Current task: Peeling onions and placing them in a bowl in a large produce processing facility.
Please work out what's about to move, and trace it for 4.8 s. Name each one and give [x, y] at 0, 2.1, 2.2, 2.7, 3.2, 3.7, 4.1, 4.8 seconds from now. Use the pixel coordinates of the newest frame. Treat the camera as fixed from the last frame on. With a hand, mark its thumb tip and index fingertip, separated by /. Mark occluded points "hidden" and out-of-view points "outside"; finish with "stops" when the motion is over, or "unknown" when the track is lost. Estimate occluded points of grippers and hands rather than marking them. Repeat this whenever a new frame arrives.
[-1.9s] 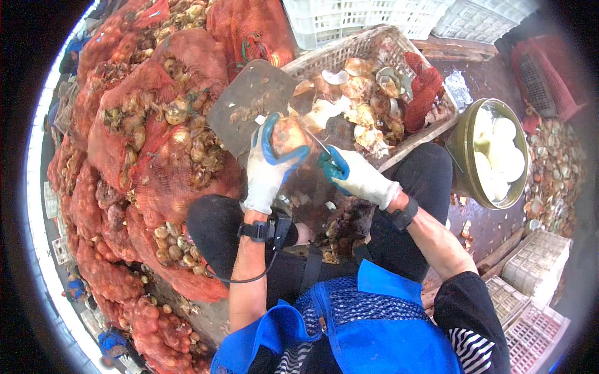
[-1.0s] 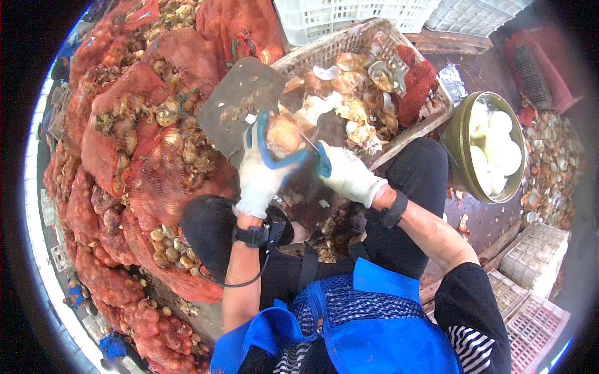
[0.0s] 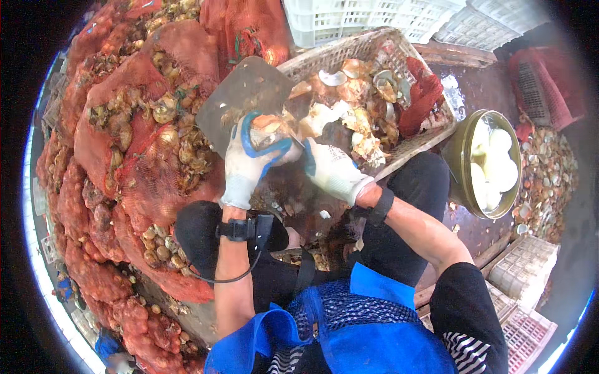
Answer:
yellow onion: [272, 137] [268, 146] [268, 146] [270, 147] [272, 153] [271, 158] [267, 159] [256, 152]
curved paring knife: [298, 140] hidden hidden hidden [323, 169] [303, 162] [307, 146] [312, 120]
left hand: [286, 144]/[258, 114] [282, 163]/[254, 129] [282, 163]/[255, 129] [282, 162]/[254, 124] [283, 171]/[258, 132] [272, 175]/[251, 142] [273, 158]/[251, 141] [245, 157]/[241, 137]
right hand: [309, 163]/[309, 150] [297, 169]/[299, 157] [296, 169]/[299, 157] [302, 163]/[302, 155] [331, 190]/[334, 183] [289, 184]/[295, 173] [289, 182]/[295, 156] [302, 149]/[306, 139]

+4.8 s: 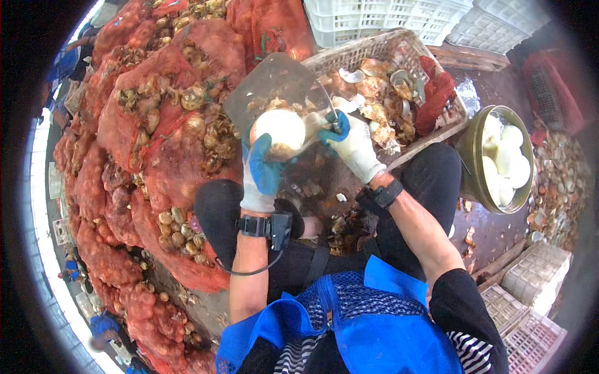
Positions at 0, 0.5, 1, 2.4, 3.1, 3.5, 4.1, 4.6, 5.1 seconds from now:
yellow onion: [278, 134] [300, 135] [309, 139] [308, 147] [313, 150] [312, 147] [310, 144] [306, 139] [316, 145]
curved paring knife: [331, 108] [346, 100] [341, 97] [332, 147] [338, 150] [328, 119] [319, 115] [313, 107] [327, 10]
left hand: [267, 136]/[265, 121] [290, 141]/[284, 111] [308, 151]/[299, 112] [313, 165]/[298, 125] [323, 166]/[296, 125] [323, 163]/[297, 121] [325, 162]/[294, 120] [327, 157]/[295, 116] [324, 159]/[293, 123]
right hand: [321, 134]/[325, 125] [331, 118]/[337, 94] [330, 114]/[333, 110] [332, 161]/[335, 147] [341, 168]/[345, 154] [325, 137]/[324, 134] [322, 133]/[326, 129] [305, 129]/[307, 128] [319, 39]/[320, 27]

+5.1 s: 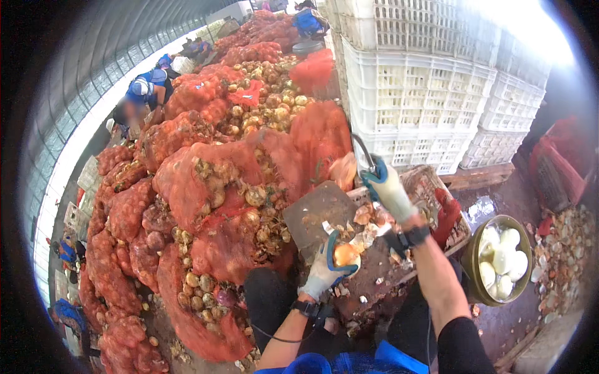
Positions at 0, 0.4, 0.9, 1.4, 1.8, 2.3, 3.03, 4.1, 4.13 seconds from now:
yellow onion: [347, 255] [339, 251] [338, 255] [339, 254] [338, 253] [342, 253] [341, 253] [332, 252] [331, 252]
curved paring knife: [368, 157] [377, 234] [362, 263] [358, 263] [357, 265] hidden hidden [356, 270] [354, 269]
left hand: [352, 266]/[332, 237] [345, 262]/[333, 233] [343, 265]/[329, 237] [346, 264]/[331, 236] [345, 264]/[330, 236] [349, 264]/[335, 235] [347, 265]/[336, 238] [332, 252]/[322, 243] [331, 251]/[321, 243]
right hand: [360, 179]/[361, 169] [377, 250]/[377, 233] [362, 277]/[363, 265] [358, 275]/[362, 262] [356, 279]/[362, 257] [356, 275]/[362, 260] [358, 276]/[362, 260] [357, 282]/[361, 273] [356, 282]/[360, 271]

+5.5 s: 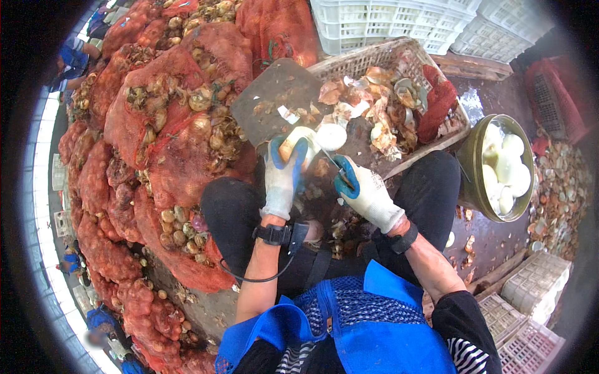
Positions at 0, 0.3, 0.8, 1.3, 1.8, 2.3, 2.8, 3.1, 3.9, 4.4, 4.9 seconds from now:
yellow onion: [299, 145] [302, 146] [307, 147] [309, 147] [314, 149] [322, 146] [318, 123] [318, 125] [287, 141] [306, 152] [313, 158]
curved paring knife: [334, 163] [335, 161] [335, 149] [351, 119] [330, 132] hidden hidden hidden [334, 127] [338, 116] [351, 105]
left hand: [299, 145]/[289, 141] [300, 147]/[288, 138] [311, 150]/[289, 136] [311, 152]/[292, 135] [325, 163]/[299, 131] [331, 172]/[310, 122] [337, 153]/[294, 106] [343, 149]/[292, 108] [264, 137]/[274, 118] [292, 147]/[295, 122] [303, 155]/[303, 123]
right hand: [340, 183]/[337, 163] [342, 181]/[338, 160] [337, 169]/[336, 166] [341, 140]/[341, 133] [332, 145]/[328, 143] [342, 139]/[332, 139] [356, 113]/[330, 123] [343, 137]/[337, 115] [331, 157]/[333, 138] [331, 137]/[331, 134] [342, 127]/[343, 124]

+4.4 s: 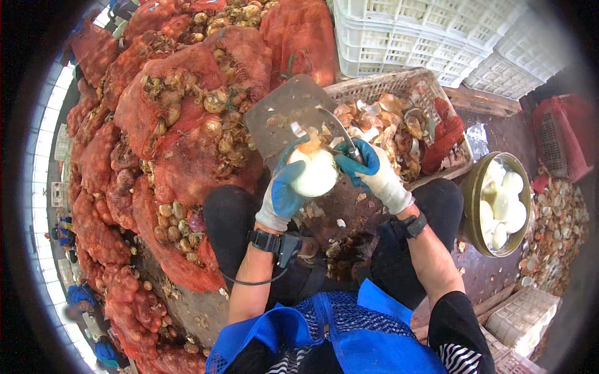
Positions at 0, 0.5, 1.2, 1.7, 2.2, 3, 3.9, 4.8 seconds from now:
yellow onion: [313, 171] [319, 178] [323, 182] [320, 183] [324, 187] [319, 182] [316, 163] [314, 154]
curved paring knife: [348, 140] [361, 131] [361, 132] [346, 147] [356, 137] [387, 136] [346, 151] [338, 172]
left hand: [300, 165]/[306, 140] [309, 174]/[313, 142] [320, 184]/[313, 141] [322, 184]/[312, 142] [329, 190]/[313, 141] [314, 183]/[299, 138] [325, 178]/[298, 147] [322, 168]/[304, 148]
right hand: [338, 160]/[339, 156] [350, 151]/[351, 148] [349, 151]/[355, 145] [335, 168]/[342, 159] [348, 155]/[352, 148] [376, 144]/[381, 136] [345, 169]/[344, 155] [349, 186]/[342, 172]

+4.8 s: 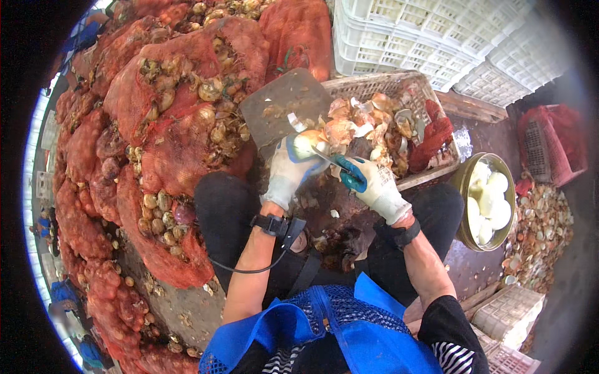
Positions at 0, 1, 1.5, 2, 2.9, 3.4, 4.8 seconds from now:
yellow onion: [309, 146] [316, 143] [325, 148] [326, 151] [325, 154] [329, 152] [330, 148]
curved paring knife: [333, 163] [349, 146] [346, 140] [359, 129] [350, 147] [376, 127] [360, 121]
left hand: [316, 160]/[299, 139] [325, 162]/[306, 128] [327, 168]/[312, 125] [326, 172]/[311, 131] [323, 176]/[306, 141] [330, 173]/[314, 137] [334, 170]/[311, 134]
right hand: [344, 177]/[337, 164] [344, 164]/[349, 152] [340, 157]/[344, 148] [352, 147]/[357, 142] [346, 159]/[346, 163] [371, 145]/[377, 126] [354, 142]/[356, 128]

